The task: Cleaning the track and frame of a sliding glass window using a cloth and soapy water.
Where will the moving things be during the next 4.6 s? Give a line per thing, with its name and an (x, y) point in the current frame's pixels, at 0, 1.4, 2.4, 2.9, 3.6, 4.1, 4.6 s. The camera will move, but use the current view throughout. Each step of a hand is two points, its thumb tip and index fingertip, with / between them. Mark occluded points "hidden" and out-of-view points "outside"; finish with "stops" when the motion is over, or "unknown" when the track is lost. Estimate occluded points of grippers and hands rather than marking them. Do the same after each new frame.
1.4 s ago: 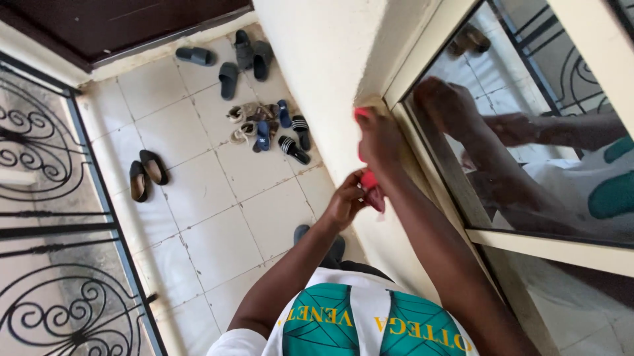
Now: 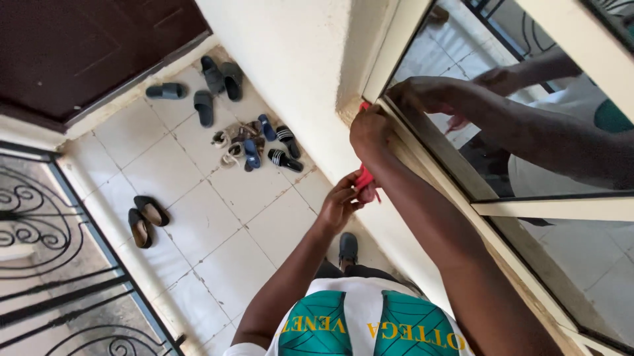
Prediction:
red cloth: (365, 174) (353, 177) (328, 145) (352, 143) (342, 164) (367, 136) (349, 169)
left hand: (354, 190)/(361, 171) (357, 156)/(355, 158) (363, 135)/(364, 132) (367, 143)/(368, 139) (374, 150)/(378, 143) (366, 142)/(373, 136) (394, 180)/(400, 171)
right hand: (362, 126)/(370, 115) (374, 181)/(384, 171) (391, 188)/(392, 186) (413, 186)/(413, 184) (406, 186)/(406, 184) (408, 183)/(408, 181) (406, 181)/(406, 179)

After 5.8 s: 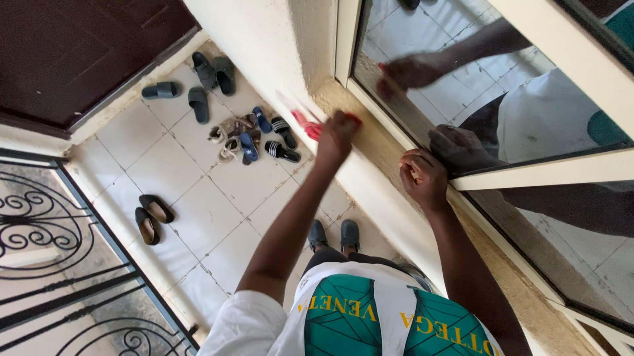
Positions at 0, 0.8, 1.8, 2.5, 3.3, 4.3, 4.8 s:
red cloth: (315, 129) (372, 133) (380, 159) (354, 162) (393, 163) (376, 177) (363, 163)
left hand: (353, 128)/(359, 123) (386, 147)/(383, 135) (413, 193)/(414, 173) (392, 160)/(397, 153) (385, 181)/(367, 159) (373, 174)/(375, 168) (361, 164)/(360, 152)
right hand: (403, 163)/(403, 161) (418, 176)/(418, 172) (435, 180)/(436, 179) (433, 184)/(436, 181) (392, 162)/(407, 148) (374, 134)/(374, 121) (355, 115)/(352, 99)

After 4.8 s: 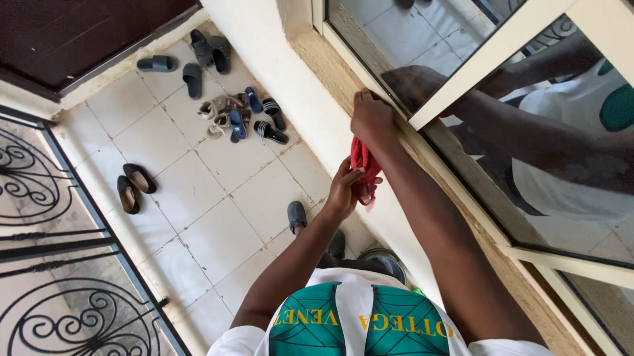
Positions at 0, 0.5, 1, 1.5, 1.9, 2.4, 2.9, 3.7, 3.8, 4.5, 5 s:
red cloth: (364, 164) (358, 152) (368, 164) (366, 156) (377, 164) (378, 173) (379, 180) (383, 200) (373, 183) (368, 172) (371, 177)
left hand: (362, 167)/(361, 153) (362, 171)/(364, 159) (361, 180)/(367, 175) (355, 164)/(359, 166) (370, 158)/(372, 148) (375, 172)/(383, 155) (375, 181)/(381, 164) (380, 197)/(388, 185) (371, 182)/(378, 173) (362, 171)/(368, 157) (370, 184)/(372, 174)
right hand: (360, 112)/(358, 94) (348, 101)/(347, 99) (371, 125)/(372, 119) (365, 117)/(370, 114) (379, 119)/(379, 117) (380, 125)/(381, 121) (381, 133)/(384, 131) (376, 138)/(373, 133) (368, 134)/(365, 128) (371, 117)/(374, 112) (377, 135)/(378, 129)

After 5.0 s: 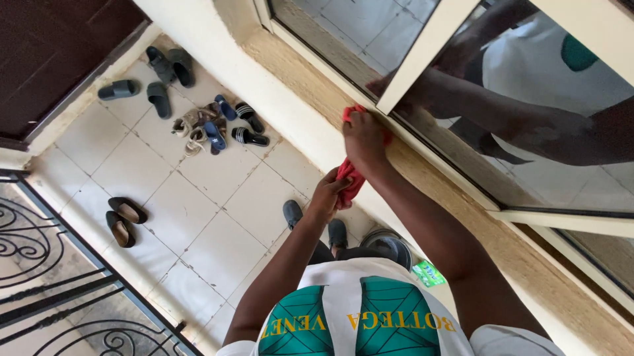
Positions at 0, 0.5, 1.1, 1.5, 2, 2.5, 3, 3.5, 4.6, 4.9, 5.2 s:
red cloth: (350, 172) (365, 161) (363, 168) (363, 179) (361, 204) (374, 252) (420, 303) (428, 290) (411, 262) (409, 261) (403, 259)
left hand: (349, 179)/(351, 169) (360, 195)/(360, 181) (351, 195)/(352, 181) (349, 198)/(353, 188) (344, 196)/(354, 201) (361, 235)/(369, 237) (403, 274)/(406, 279) (410, 257)/(415, 261) (409, 246)/(401, 244) (424, 253)/(419, 252) (419, 252)/(414, 251)
right hand: (347, 130)/(347, 124) (387, 150)/(382, 137) (387, 158)/(381, 143) (390, 174)/(389, 160) (388, 209)/(392, 194) (397, 267)/(402, 255) (444, 333)/(451, 324) (449, 322)/(459, 314) (424, 271)/(427, 273) (422, 272)/(426, 268) (426, 268)/(429, 264)

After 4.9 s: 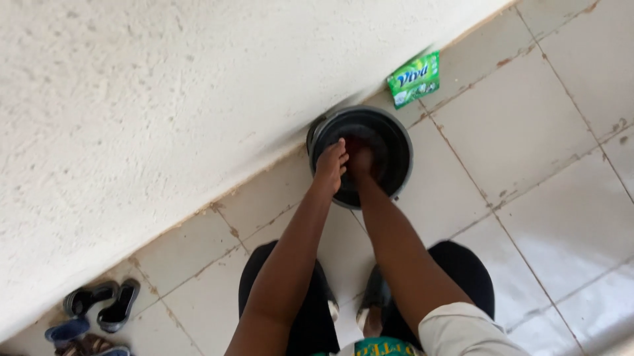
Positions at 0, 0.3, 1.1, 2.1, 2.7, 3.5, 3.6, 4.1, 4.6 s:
red cloth: (353, 150) (348, 158) (334, 167) (330, 162) (330, 156) (326, 169) (327, 166) (334, 168) (343, 170)
left hand: (342, 139)/(341, 141) (338, 146)/(337, 148) (327, 150)/(332, 159) (322, 156)/(320, 156) (323, 144)/(319, 151) (324, 151)/(325, 149) (325, 149)/(319, 151) (324, 141)/(315, 150) (333, 154)/(339, 154)
right hand: (370, 142)/(367, 135) (366, 135)/(363, 129) (312, 180)/(318, 167) (341, 140)/(348, 146) (336, 148)/(330, 147) (333, 136)/(337, 150) (336, 134)/(339, 146) (332, 146)/(341, 139) (353, 162)/(346, 157)

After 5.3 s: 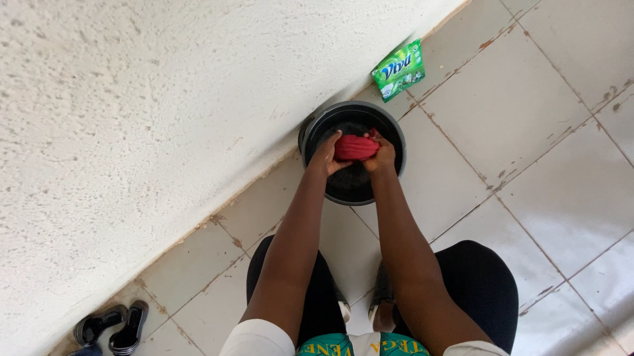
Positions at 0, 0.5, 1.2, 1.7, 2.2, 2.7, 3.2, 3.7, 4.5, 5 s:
red cloth: (356, 148) (355, 146) (353, 161) (349, 157) (350, 150) (353, 148) (353, 143) (350, 137) (361, 153) (359, 139)
left hand: (341, 130)/(347, 137) (354, 140)/(356, 140) (357, 159)/(350, 161) (348, 163)/(345, 163) (341, 154)/(339, 156) (352, 160)/(345, 147) (352, 156)/(348, 141) (342, 149)/(340, 130) (352, 159)/(338, 157) (345, 146)/(336, 141)
right hand: (375, 137)/(372, 127) (368, 131)/(372, 128) (355, 165)/(338, 140) (349, 157)/(350, 148) (348, 155)/(349, 148) (353, 162)/(343, 149) (353, 155)/(342, 144) (355, 150)/(351, 126) (379, 151)/(372, 145) (371, 135)/(370, 137)

